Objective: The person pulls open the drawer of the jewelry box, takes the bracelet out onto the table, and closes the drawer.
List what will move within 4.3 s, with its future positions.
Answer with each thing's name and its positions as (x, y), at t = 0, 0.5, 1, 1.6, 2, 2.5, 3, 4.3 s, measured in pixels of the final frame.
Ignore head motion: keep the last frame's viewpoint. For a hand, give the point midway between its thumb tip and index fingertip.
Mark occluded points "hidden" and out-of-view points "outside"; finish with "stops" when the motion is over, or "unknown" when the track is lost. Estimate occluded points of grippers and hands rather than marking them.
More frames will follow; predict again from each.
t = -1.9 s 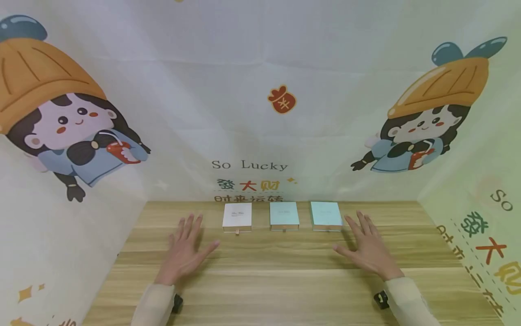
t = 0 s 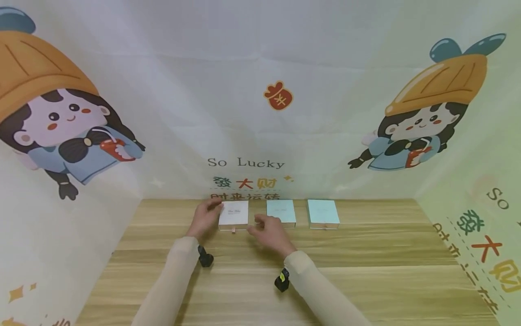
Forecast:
white jewelry box with drawer: (234, 215) (234, 215) (234, 215) (233, 217) (230, 222) (229, 229) (230, 237) (231, 241)
left hand: (219, 198) (219, 199) (219, 200) (216, 204) (213, 212) (212, 226) (214, 238) (223, 228)

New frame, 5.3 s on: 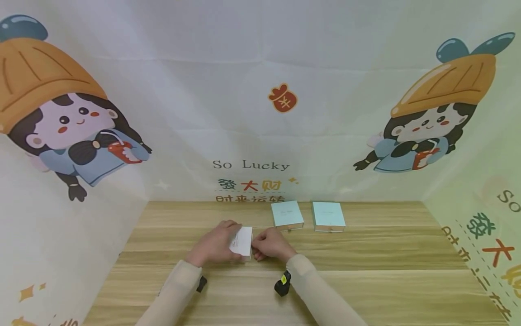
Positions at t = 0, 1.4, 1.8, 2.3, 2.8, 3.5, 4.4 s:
right hand: (247, 241) (255, 240) (259, 240) (264, 240) (268, 240) (272, 241) (274, 240)

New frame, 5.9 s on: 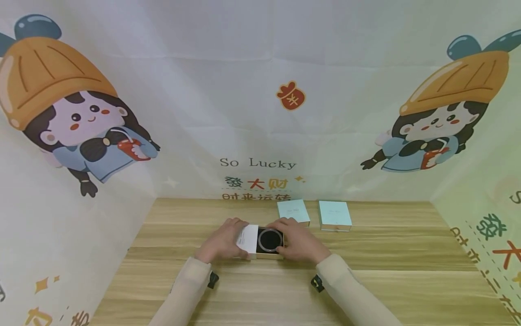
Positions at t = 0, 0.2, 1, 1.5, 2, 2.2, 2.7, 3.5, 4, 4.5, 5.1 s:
translucent bangle bracelet: (270, 240) (270, 240) (269, 241) (269, 242) (269, 242) (268, 242) (268, 243) (262, 254) (252, 285) (245, 309) (245, 313)
right hand: (264, 232) (261, 234) (260, 238) (260, 239) (260, 240) (261, 240) (259, 240) (252, 248) (242, 277) (234, 307) (233, 308)

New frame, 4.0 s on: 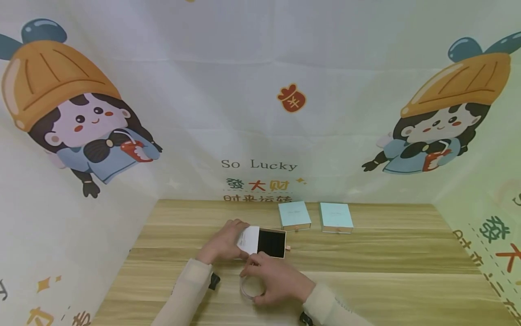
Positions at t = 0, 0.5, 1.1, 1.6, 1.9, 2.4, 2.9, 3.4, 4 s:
translucent bangle bracelet: (253, 286) (246, 311) stops
right hand: (243, 279) (235, 308) (233, 309) (239, 287) (245, 271) (262, 237) (280, 225) (283, 240) (279, 241)

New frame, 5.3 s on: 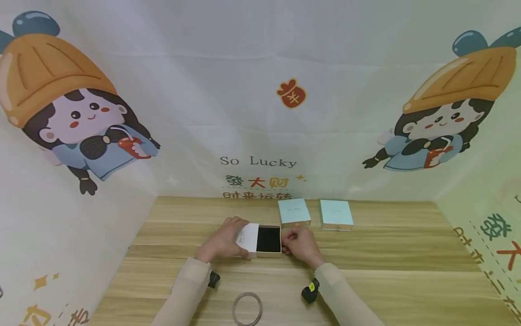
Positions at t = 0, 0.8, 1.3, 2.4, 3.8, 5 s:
left hand: (245, 233) (245, 233) (244, 233) (245, 234) (232, 228) (228, 237)
right hand: (276, 235) (272, 236) (265, 236) (253, 235) (252, 227) (249, 231)

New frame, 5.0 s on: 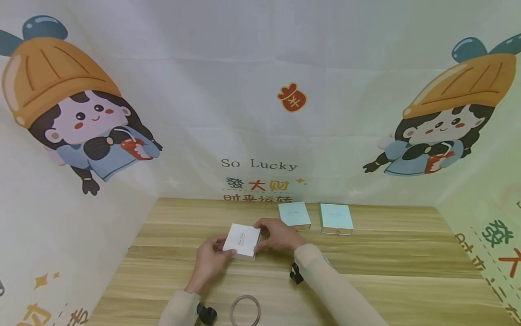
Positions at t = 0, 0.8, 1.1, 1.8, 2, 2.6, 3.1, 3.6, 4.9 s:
left hand: (228, 239) (223, 230) (223, 225) (223, 221) (224, 221) (224, 219) (239, 205) (263, 200) (276, 204)
right hand: (249, 233) (252, 235) (252, 238) (247, 245) (247, 244) (257, 234) (275, 221) (289, 213) (291, 217)

